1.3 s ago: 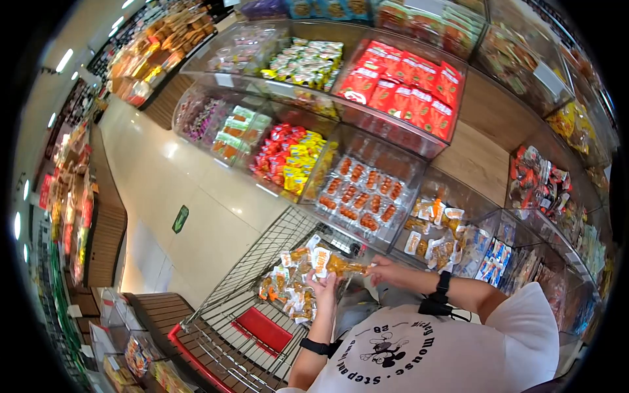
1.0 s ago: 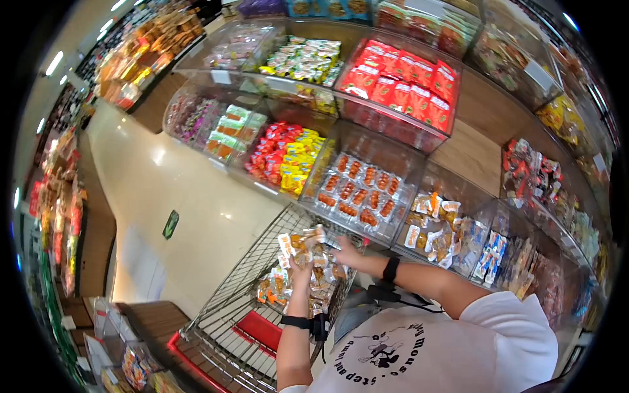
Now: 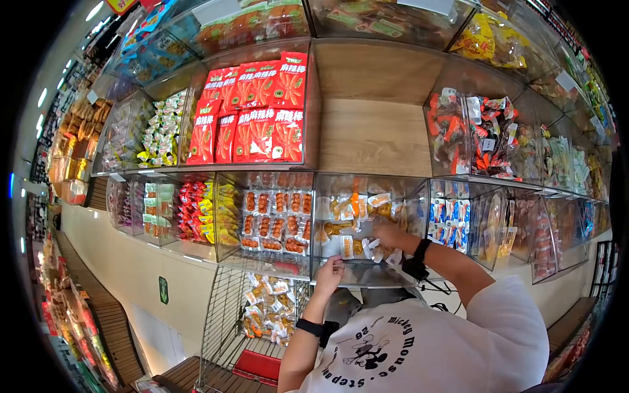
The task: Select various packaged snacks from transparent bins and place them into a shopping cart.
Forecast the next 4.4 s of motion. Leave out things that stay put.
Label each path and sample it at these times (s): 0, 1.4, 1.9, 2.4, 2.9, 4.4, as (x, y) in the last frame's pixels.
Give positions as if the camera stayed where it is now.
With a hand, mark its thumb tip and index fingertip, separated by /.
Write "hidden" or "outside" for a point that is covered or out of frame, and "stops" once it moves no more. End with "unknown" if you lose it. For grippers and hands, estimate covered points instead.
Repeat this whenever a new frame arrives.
clear snack packet with white label: (353, 247) (353, 247) (353, 251) (340, 264) (270, 310) hidden
clear snack packet with white label: hidden hidden hidden hidden (356, 260) (328, 273)
left hand: (341, 268)/(339, 258) (289, 314)/(288, 306) (342, 271)/(332, 255) (344, 278)/(334, 262) (281, 327)/(279, 326) (320, 296)/(312, 282)
right hand: (377, 240)/(376, 237) (325, 282)/(321, 278) (355, 250)/(355, 241) (345, 259)/(345, 254) (281, 323)/(276, 299) (326, 276)/(324, 265)

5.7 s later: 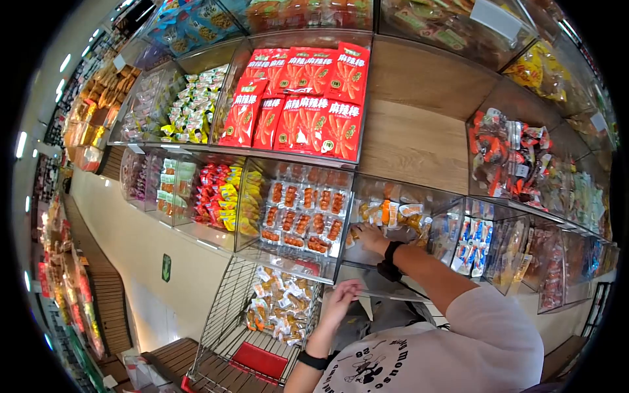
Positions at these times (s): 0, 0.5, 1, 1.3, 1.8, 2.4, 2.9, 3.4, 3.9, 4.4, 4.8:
clear snack packet with white label: (355, 235) (380, 263) (297, 317) (265, 298) hidden hidden hidden hidden hidden hidden hidden
clear snack packet with orange-white label: hidden hidden hidden hidden (367, 232) (390, 247) (291, 325) hidden hidden hidden hidden
clear snack packet with white label: hidden hidden hidden hidden hidden (392, 219) (392, 219) (392, 219) (390, 221) (300, 330) (270, 342)
left hand: (351, 290)/(355, 281) (363, 285)/(357, 271) (301, 327)/(294, 319) (268, 309)/(264, 302) (308, 317)/(311, 311) (352, 300)/(352, 288) (279, 333)/(275, 324) (282, 316)/(280, 309) (370, 286)/(369, 274) (315, 333)/(300, 319) (279, 354)/(277, 350)
right hand: (361, 240)/(356, 228) (373, 257)/(372, 260) (302, 318)/(303, 311) (276, 294)/(278, 287) (369, 237)/(367, 227) (378, 253)/(376, 251) (294, 327)/(291, 326) (330, 289)/(323, 284) (393, 230)/(387, 228) (307, 327)/(297, 326) (276, 334)/(273, 327)

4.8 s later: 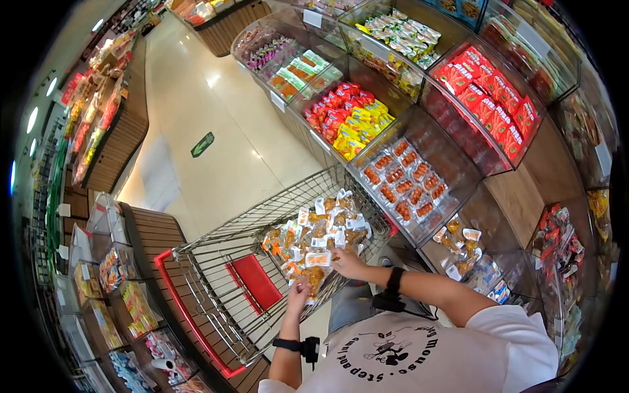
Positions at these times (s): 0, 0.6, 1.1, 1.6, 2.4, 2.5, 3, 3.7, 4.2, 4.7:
clear snack packet with white label: (457, 269) (457, 269) (456, 273) (413, 235) hidden hidden hidden hidden hidden hidden
clear snack packet with white label: (444, 238) (444, 238) (444, 238) (444, 238) (444, 238) (443, 236) (433, 245) (342, 255) hidden hidden
clear snack packet with white label: (453, 225) (453, 225) (453, 225) (453, 225) (453, 225) (453, 225) (453, 225) (453, 225) (453, 225) (442, 237)
left hand: (311, 286)/(306, 280) (405, 265)/(410, 255) (445, 266)/(449, 258) (420, 250)/(419, 242) (388, 256)/(391, 246) (414, 256)/(418, 246) (450, 253)/(441, 247) (354, 266)/(340, 259) (379, 272)/(382, 261) (420, 273)/(425, 263)
right hand: (335, 263)/(335, 254) (470, 247)/(478, 242) (469, 261)/(473, 258) (435, 268)/(432, 256) (442, 239)/(441, 236) (453, 237)/(455, 232) (445, 249)/(445, 245) (369, 264)/(366, 260) (447, 241)/(451, 232) (447, 242)/(448, 234)

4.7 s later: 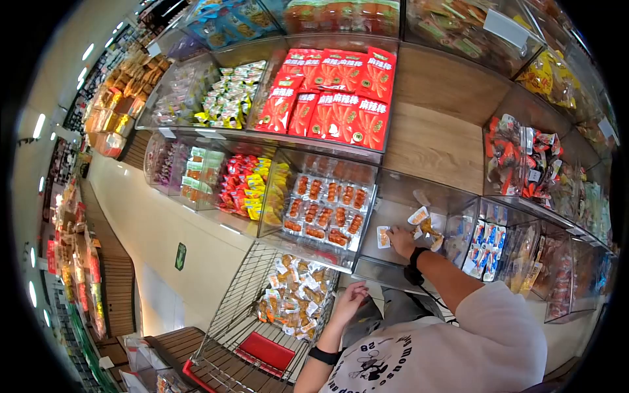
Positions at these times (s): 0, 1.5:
left hand: (363, 296)/(364, 284) (310, 331)/(306, 324)
right hand: (392, 240)/(389, 232) (422, 242)/(430, 230)

